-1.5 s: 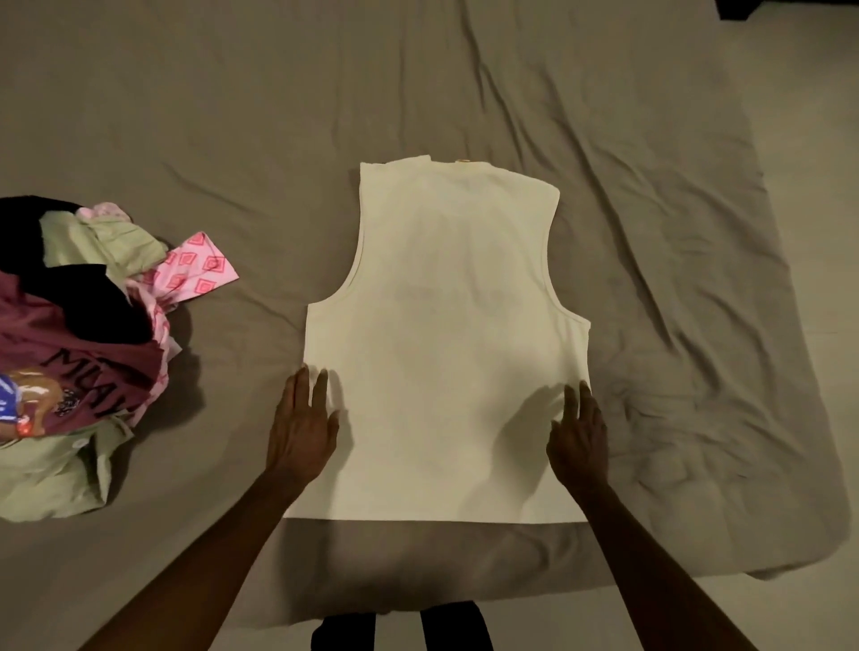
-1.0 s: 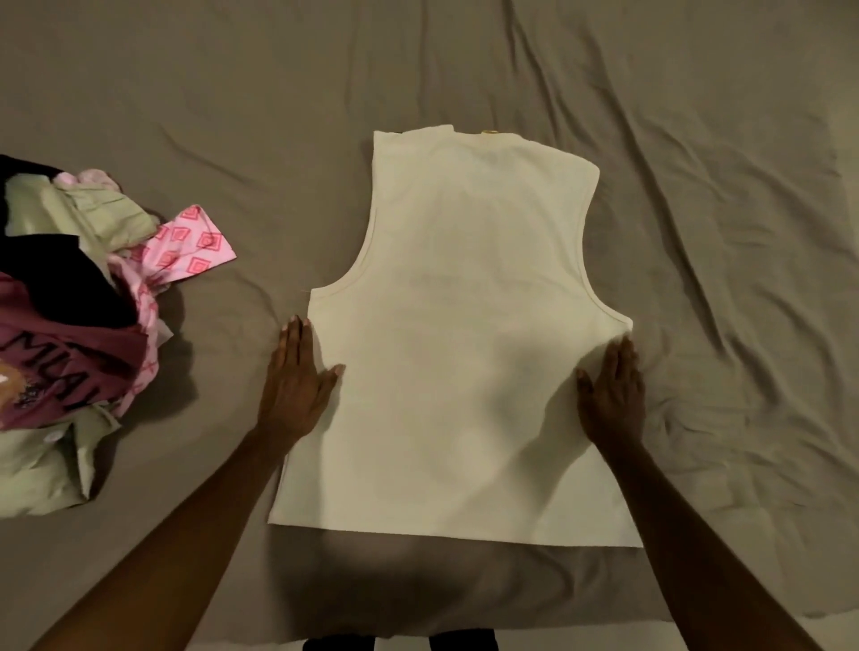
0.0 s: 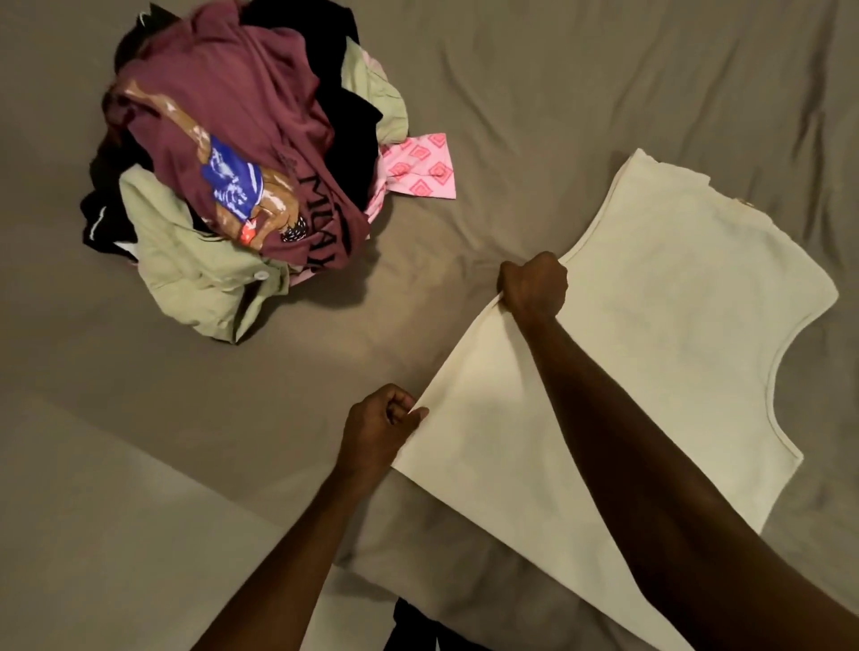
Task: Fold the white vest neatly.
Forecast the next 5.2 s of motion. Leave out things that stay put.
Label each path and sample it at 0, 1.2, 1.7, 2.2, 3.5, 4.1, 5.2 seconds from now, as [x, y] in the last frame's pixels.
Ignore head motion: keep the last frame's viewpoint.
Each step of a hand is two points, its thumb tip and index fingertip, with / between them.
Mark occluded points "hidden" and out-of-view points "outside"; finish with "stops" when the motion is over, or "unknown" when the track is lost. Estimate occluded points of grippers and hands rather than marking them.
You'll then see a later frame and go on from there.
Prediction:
white vest with striped shoulders: [631, 389] [643, 408] [642, 409] [663, 389] [625, 413] [636, 408] [638, 394]
left hand: [425, 413]/[412, 413] [558, 568]/[564, 538] [603, 559]/[567, 528] [634, 306]/[619, 297] [739, 517]/[727, 500] outside [575, 564]/[560, 565]
right hand: [511, 269]/[526, 274] [650, 376]/[654, 372] [661, 383]/[664, 370] [638, 348]/[653, 342] [773, 434]/[786, 416] [797, 447]/[813, 448] [689, 383]/[689, 367]

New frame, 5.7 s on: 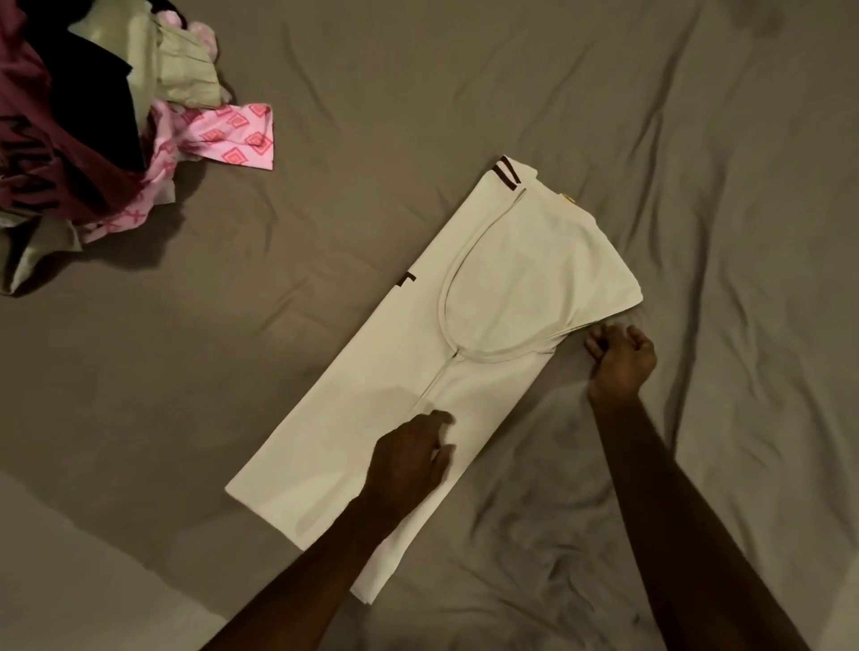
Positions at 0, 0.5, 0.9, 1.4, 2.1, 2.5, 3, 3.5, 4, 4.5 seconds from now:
white vest with striped shoulders: [436, 376] [435, 370] [437, 376] [435, 376] [449, 349] [470, 336] [409, 377] [386, 391] [384, 387] [401, 376]
left hand: [454, 443]/[453, 420] [483, 406]/[486, 363] [417, 440]/[419, 405] [258, 489]/[252, 474] [340, 359]/[344, 357] [382, 329]/[351, 341] [297, 369]/[279, 389] [311, 364]/[300, 363] [279, 371]/[289, 340] [295, 357]/[328, 364]
right hand: [607, 326]/[625, 329] [607, 252]/[603, 259] [559, 308]/[580, 284] [412, 567]/[406, 527] [476, 436]/[465, 435] [493, 417]/[486, 424] [428, 471]/[412, 475] [437, 462]/[435, 458] [425, 488]/[437, 457] [418, 469]/[418, 436]

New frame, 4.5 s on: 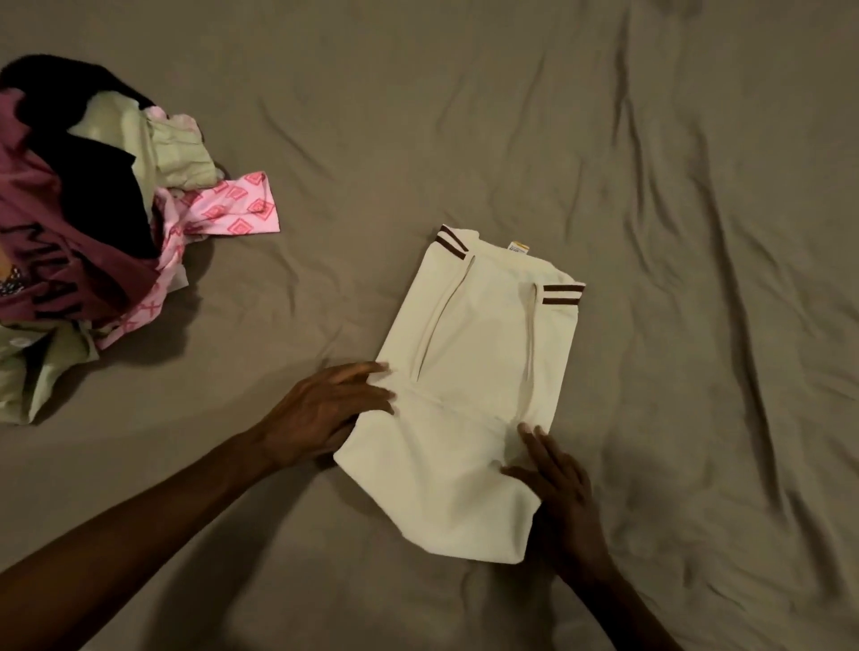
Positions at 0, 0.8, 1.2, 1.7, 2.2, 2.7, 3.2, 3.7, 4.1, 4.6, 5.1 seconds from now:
white vest with striped shoulders: [470, 400] [496, 324] [496, 330] [489, 319] [210, 451] [159, 486] [162, 476] [142, 477] [130, 478] [118, 500] [130, 485]
left hand: [356, 408]/[391, 407] [425, 262]/[409, 294] [433, 289]/[406, 274] [387, 322]/[407, 304] [72, 350]/[74, 357] [51, 451]/[21, 465] [33, 448]/[11, 479] [20, 445]/outside [9, 547]/[50, 567] [2, 585]/[69, 595] [82, 549]/[11, 603]
right hand: [515, 496]/[503, 460] [557, 376]/[558, 369] [546, 389]/[578, 365] [529, 405]/[523, 378] [334, 435]/[312, 418] [199, 443]/[231, 446] [215, 437]/[225, 425] [214, 451]/[214, 429] [203, 438]/[202, 419] [195, 445]/[207, 417] [181, 388]/[184, 345]

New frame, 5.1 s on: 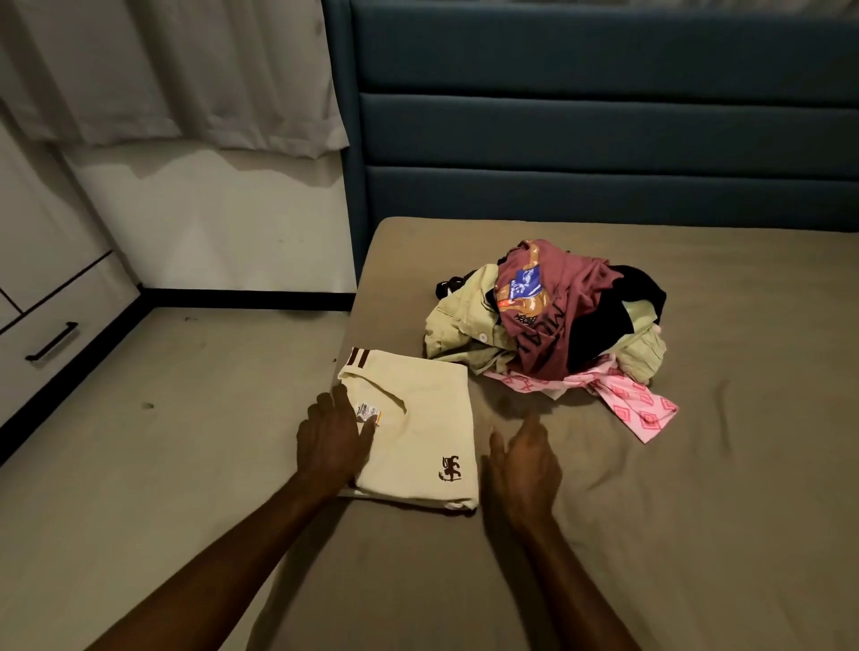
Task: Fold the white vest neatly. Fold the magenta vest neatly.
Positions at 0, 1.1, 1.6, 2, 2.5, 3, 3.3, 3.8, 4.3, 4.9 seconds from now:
magenta printed vest: [548, 302] [585, 394] [632, 331] [597, 464] [624, 610] outside outside outside outside outside
left hand: [372, 420]/[340, 399] [569, 376]/[582, 383] [684, 249]/[696, 241] [603, 418]/[627, 426] [485, 513]/[515, 518] [373, 629]/[387, 641] outside outside [428, 595]/[451, 616] outside
right hand: [497, 428]/[526, 416] [691, 479]/[625, 429] [707, 432]/[671, 401] [736, 449]/[680, 415] outside outside outside outside outside outside

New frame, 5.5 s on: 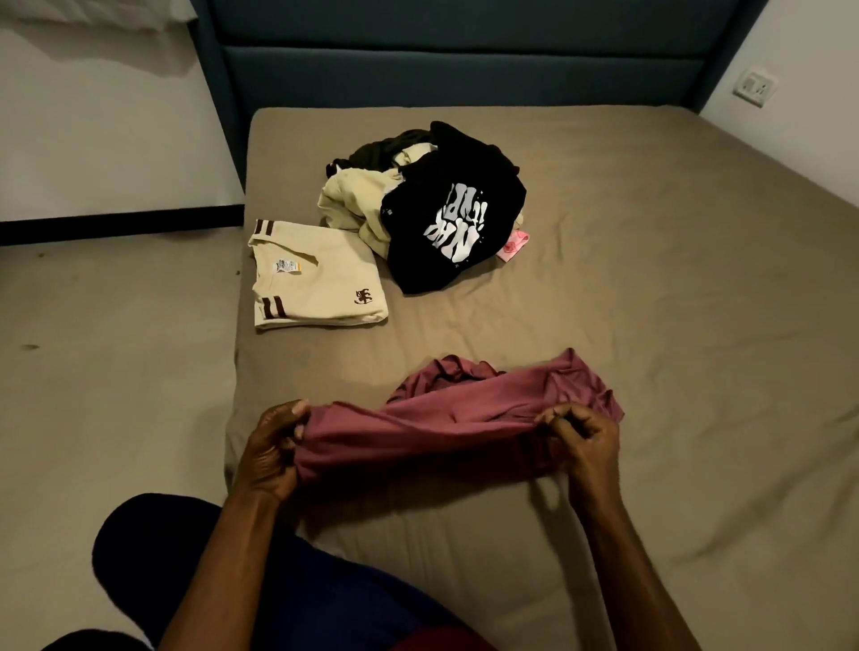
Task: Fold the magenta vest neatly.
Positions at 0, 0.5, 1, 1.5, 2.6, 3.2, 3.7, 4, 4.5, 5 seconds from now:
magenta printed vest: [454, 423] [493, 449] [538, 415] [540, 379] [761, 58] [681, 332] [615, 434] [607, 428] [616, 428] [655, 352]
left hand: [311, 406]/[303, 411] [452, 403]/[437, 408] [462, 351]/[473, 349] [374, 276]/[379, 267] outside [472, 293]/[485, 297] [389, 443]/[393, 441] [415, 441]/[407, 431] [430, 442]/[417, 442] [488, 302]/[497, 301]
right hand: [544, 413]/[542, 423] [573, 418]/[577, 402] [653, 365]/[651, 334] [780, 334]/[755, 309] outside outside outside outside outside unknown

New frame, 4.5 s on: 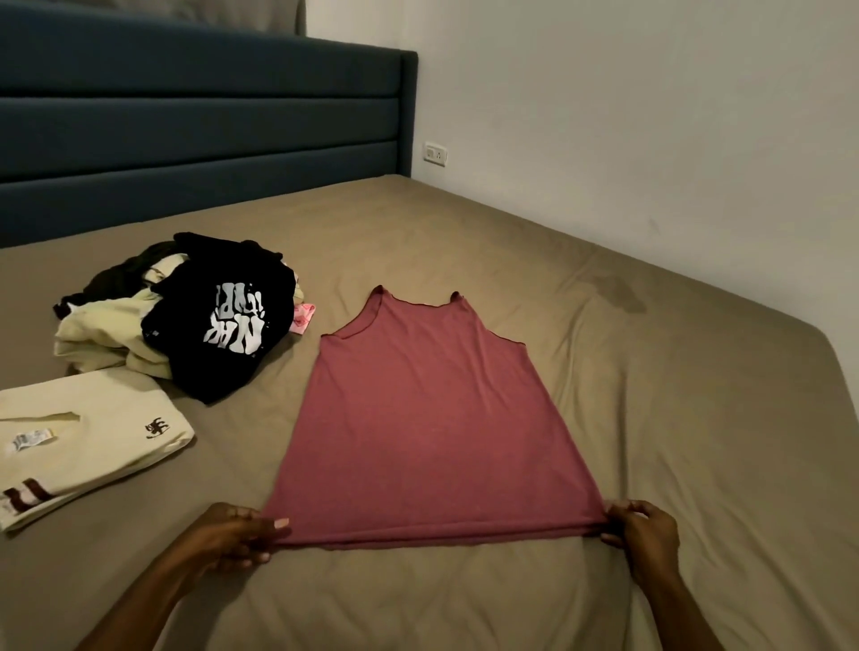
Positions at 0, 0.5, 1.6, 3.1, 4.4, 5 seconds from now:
magenta printed vest: [429, 427] [427, 361] [445, 448] stops
left hand: [284, 530]/[273, 539] [287, 377]/[295, 373] [264, 578]/[269, 578] [333, 374]/[316, 381] [319, 367]/[301, 378] [283, 469]/[272, 469]

